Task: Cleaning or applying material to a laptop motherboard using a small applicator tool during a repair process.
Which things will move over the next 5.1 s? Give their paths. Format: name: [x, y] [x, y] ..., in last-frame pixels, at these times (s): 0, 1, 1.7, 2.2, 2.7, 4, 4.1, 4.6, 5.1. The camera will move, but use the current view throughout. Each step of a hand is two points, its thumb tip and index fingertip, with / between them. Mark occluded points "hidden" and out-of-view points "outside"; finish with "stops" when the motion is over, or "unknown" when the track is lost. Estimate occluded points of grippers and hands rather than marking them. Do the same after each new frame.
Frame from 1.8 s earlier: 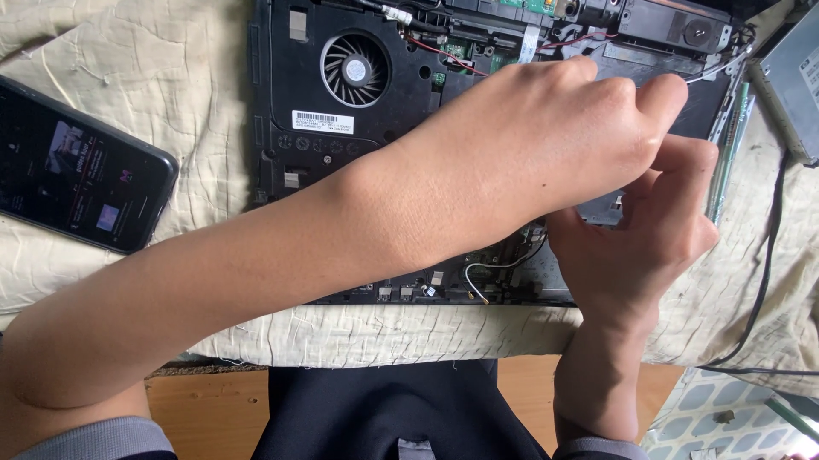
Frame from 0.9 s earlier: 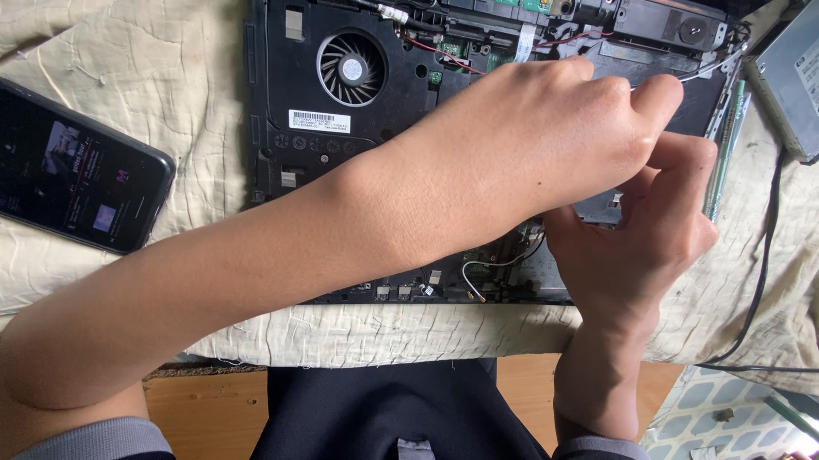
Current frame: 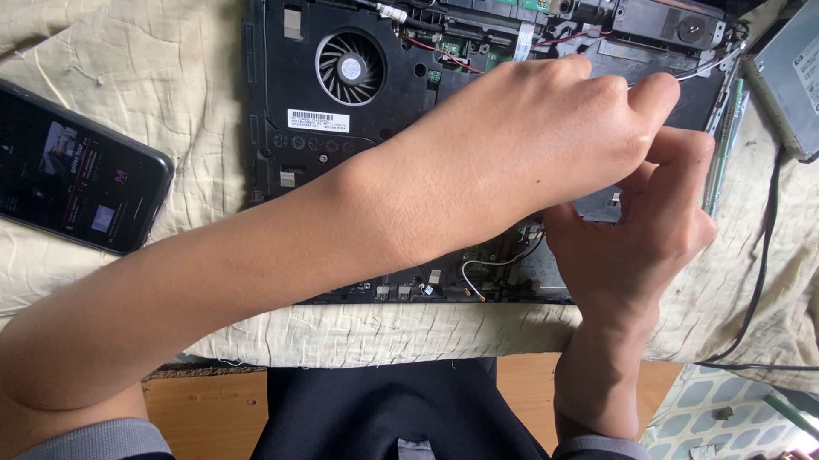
left hand: [600, 122]/[612, 125] [597, 118]/[614, 124] [593, 116]/[611, 125] [582, 116]/[597, 135] [592, 117]/[610, 126] [622, 126]/[618, 120] [621, 133]/[615, 120] [613, 121]/[613, 120] [607, 122]/[611, 122]

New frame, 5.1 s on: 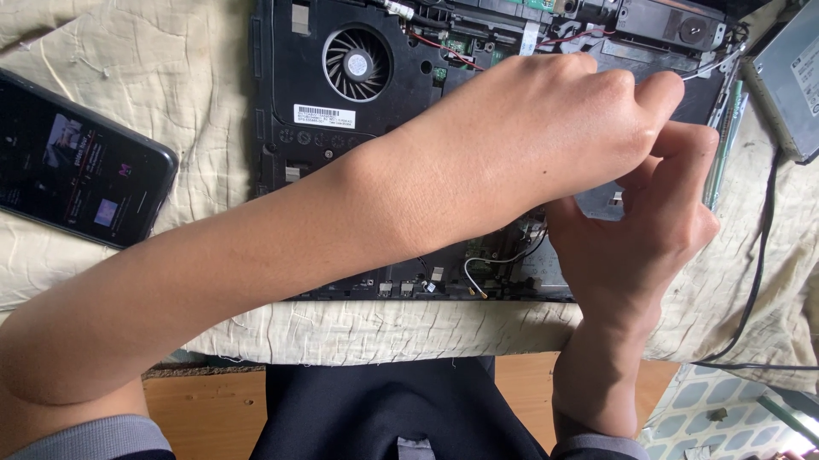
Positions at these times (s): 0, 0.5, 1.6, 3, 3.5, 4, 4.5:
white pen-shaped tool: hidden hidden hidden [686, 44] [681, 89] [723, 143] outside
left hand: [610, 121]/[615, 121] [608, 126]/[618, 119] [628, 128]/[621, 118] [640, 99]/[609, 86] [607, 129]/[609, 137] [623, 169]/[658, 109] [588, 120]/[577, 66]
right hand: [575, 174]/[637, 157] [577, 177]/[637, 161] [577, 176]/[637, 159] [624, 112]/[707, 72] [617, 147]/outside [654, 163]/[659, 135] [808, 87]/outside

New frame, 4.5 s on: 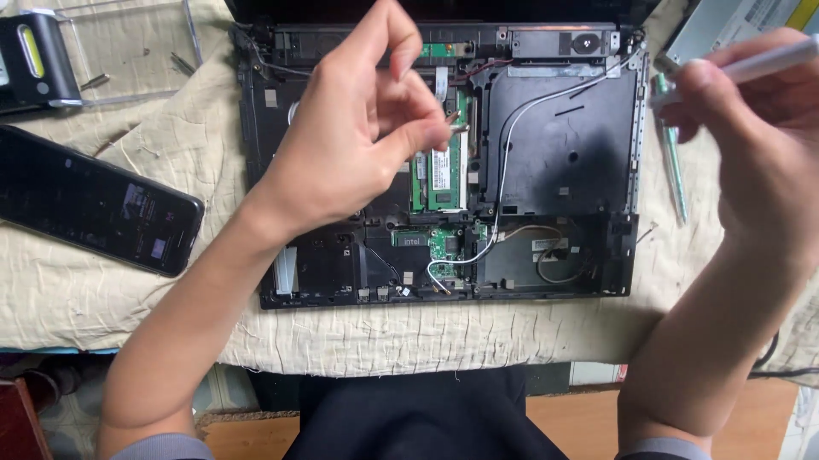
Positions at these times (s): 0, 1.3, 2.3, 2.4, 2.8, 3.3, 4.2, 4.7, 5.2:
white pen-shaped tool: [747, 68] [545, 142] [529, 137] [527, 140] [518, 145] [516, 145] stops
left hand: [451, 122]/[399, 84] [482, 175]/[441, 132] [486, 138]/[485, 129] [484, 138]/[484, 128] [484, 137]/[485, 129] [482, 136]/[477, 134] [473, 129]/[467, 139] stops
right hand: [687, 65]/[709, 73] [499, 156]/[507, 151] [514, 130]/[524, 128] [502, 133]/[523, 136] [488, 148]/[523, 135] [489, 148]/[523, 134] [487, 154]/[519, 142] stops

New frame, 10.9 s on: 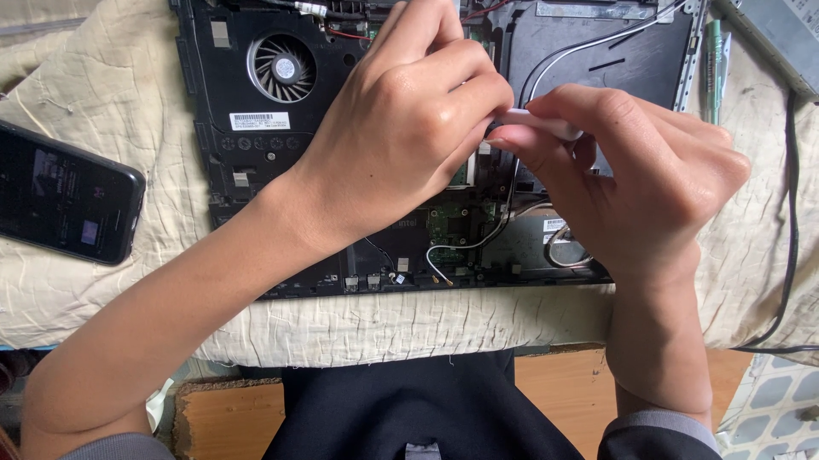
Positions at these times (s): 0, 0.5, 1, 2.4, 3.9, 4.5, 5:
white pen-shaped tool: [540, 123] [536, 122] [537, 122] [537, 123] [582, 116] [543, 121] [540, 115]
left hand: [495, 92]/[483, 109] [498, 88]/[481, 109] [498, 90]/[482, 111] [501, 86]/[484, 107] [481, 87]/[480, 107] [476, 78]/[480, 95] [476, 87]/[476, 92]
right hand: [498, 121]/[547, 114] [496, 115]/[542, 112] [495, 121]/[546, 110] [499, 123]/[547, 112] [538, 125]/[591, 98] [502, 127]/[550, 109] [500, 116]/[549, 102]

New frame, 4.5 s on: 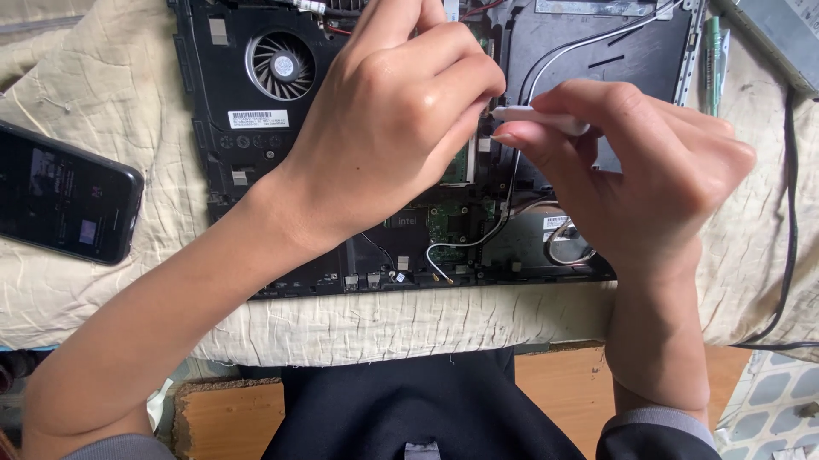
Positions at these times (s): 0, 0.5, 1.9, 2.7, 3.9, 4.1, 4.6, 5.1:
left hand: [476, 74]/[480, 92] [476, 84]/[476, 89] [462, 79]/[457, 84] stops
right hand: [502, 124]/[550, 106] [500, 113]/[549, 98] [497, 111]/[551, 93] stops

